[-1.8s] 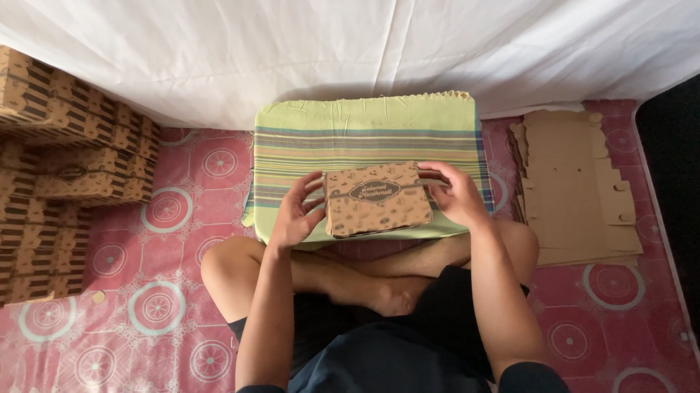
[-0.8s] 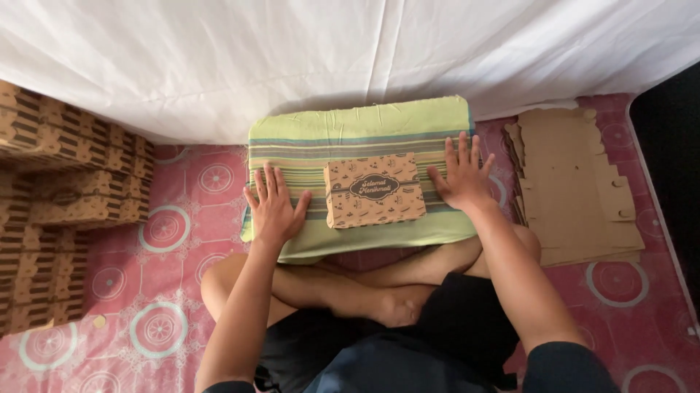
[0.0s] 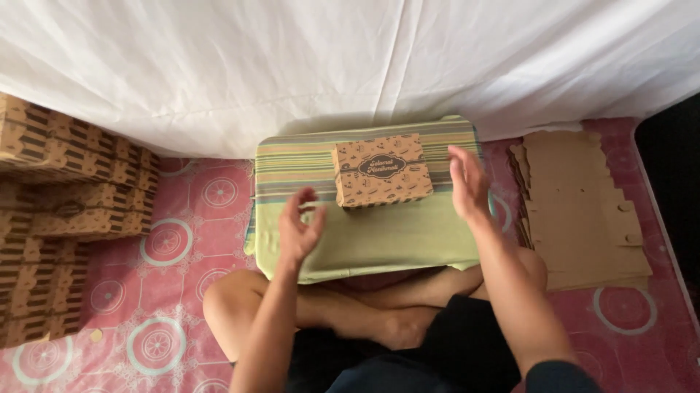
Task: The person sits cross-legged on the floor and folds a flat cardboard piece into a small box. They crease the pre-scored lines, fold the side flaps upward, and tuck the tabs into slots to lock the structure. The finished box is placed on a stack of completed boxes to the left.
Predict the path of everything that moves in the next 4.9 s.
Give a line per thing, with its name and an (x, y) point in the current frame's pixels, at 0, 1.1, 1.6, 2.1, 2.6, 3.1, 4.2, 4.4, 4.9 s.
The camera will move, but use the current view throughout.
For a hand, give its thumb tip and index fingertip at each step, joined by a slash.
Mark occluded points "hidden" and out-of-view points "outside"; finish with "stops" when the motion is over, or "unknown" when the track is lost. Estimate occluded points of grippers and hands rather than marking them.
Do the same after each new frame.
folded printed cardboard box: (382, 170) (380, 183) (379, 181) (378, 180) (379, 178) (378, 179) (380, 177) (361, 192) (360, 201)
left hand: (327, 205)/(313, 186) (350, 221)/(339, 214) (350, 215)/(337, 203) (351, 214)/(340, 202) (352, 213)/(340, 202) (353, 213)/(340, 201) (352, 215)/(341, 209) (323, 202)/(314, 195) (320, 197)/(311, 186)
right hand: (449, 161)/(446, 146) (427, 205)/(423, 195) (418, 201)/(414, 203) (407, 203)/(402, 204) (391, 205)/(385, 205) (372, 208)/(369, 208) (407, 187)/(423, 169) (390, 233)/(403, 214) (409, 202)/(411, 201)

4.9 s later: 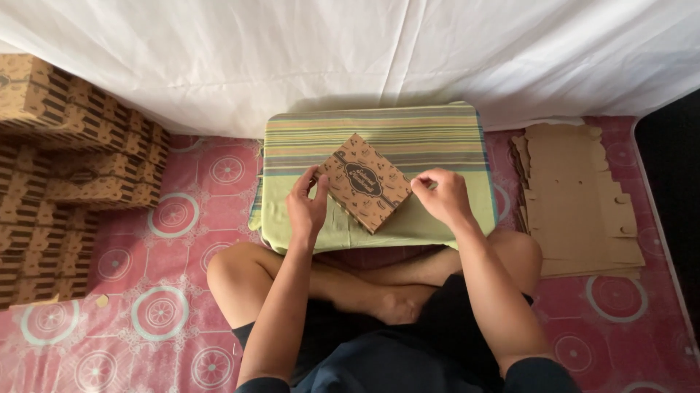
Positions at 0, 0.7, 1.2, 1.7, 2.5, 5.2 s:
folded printed cardboard box: (364, 182) (368, 180) (370, 175) (366, 178) (247, 238) hidden
flat die-cut cardboard box blank: (575, 198) (575, 198) (575, 198) (575, 198) (575, 198) (597, 193)
left hand: (325, 177)/(316, 167) (329, 178)/(321, 168) (331, 177)/(321, 167) (329, 180)/(321, 174) (252, 264)/(242, 251) unknown
right hand: (412, 183)/(414, 183) (380, 155)/(381, 152) (359, 134)/(358, 133) (408, 152)/(428, 135) (309, 270)/(321, 221) (580, 242)/(577, 244)

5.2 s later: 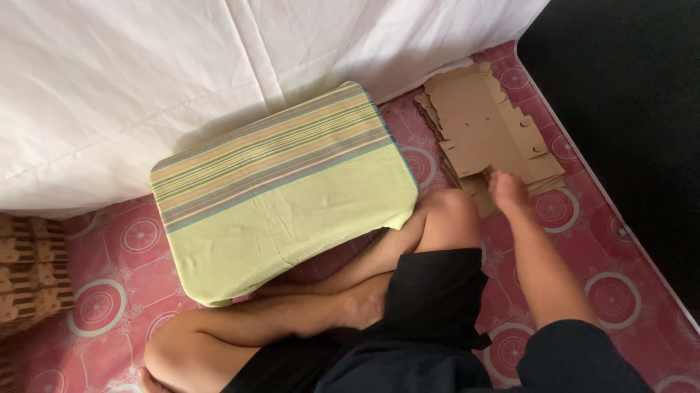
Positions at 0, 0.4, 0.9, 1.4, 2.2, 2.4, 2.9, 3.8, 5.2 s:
flat die-cut cardboard box blank: (489, 129) (511, 97) hidden hidden (264, 204) (269, 199) (267, 200) (263, 181) (256, 183)
right hand: (495, 178)/(495, 180) (579, 116)/(581, 114) unknown

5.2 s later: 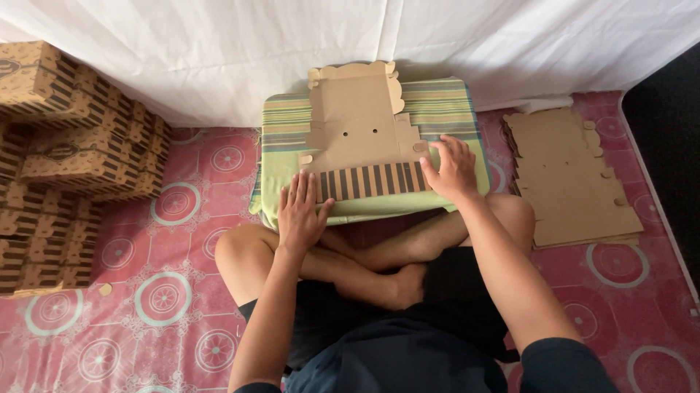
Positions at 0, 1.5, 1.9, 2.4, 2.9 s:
left hand: (335, 202)/(313, 176) (319, 194)/(309, 177) (428, 209)/(418, 176) (330, 203)/(308, 177) (404, 207)/(392, 172)
right hand: (422, 161)/(433, 144) (379, 207)/(402, 164) (419, 216)/(429, 168) (409, 212)/(428, 167) (412, 215)/(431, 169)

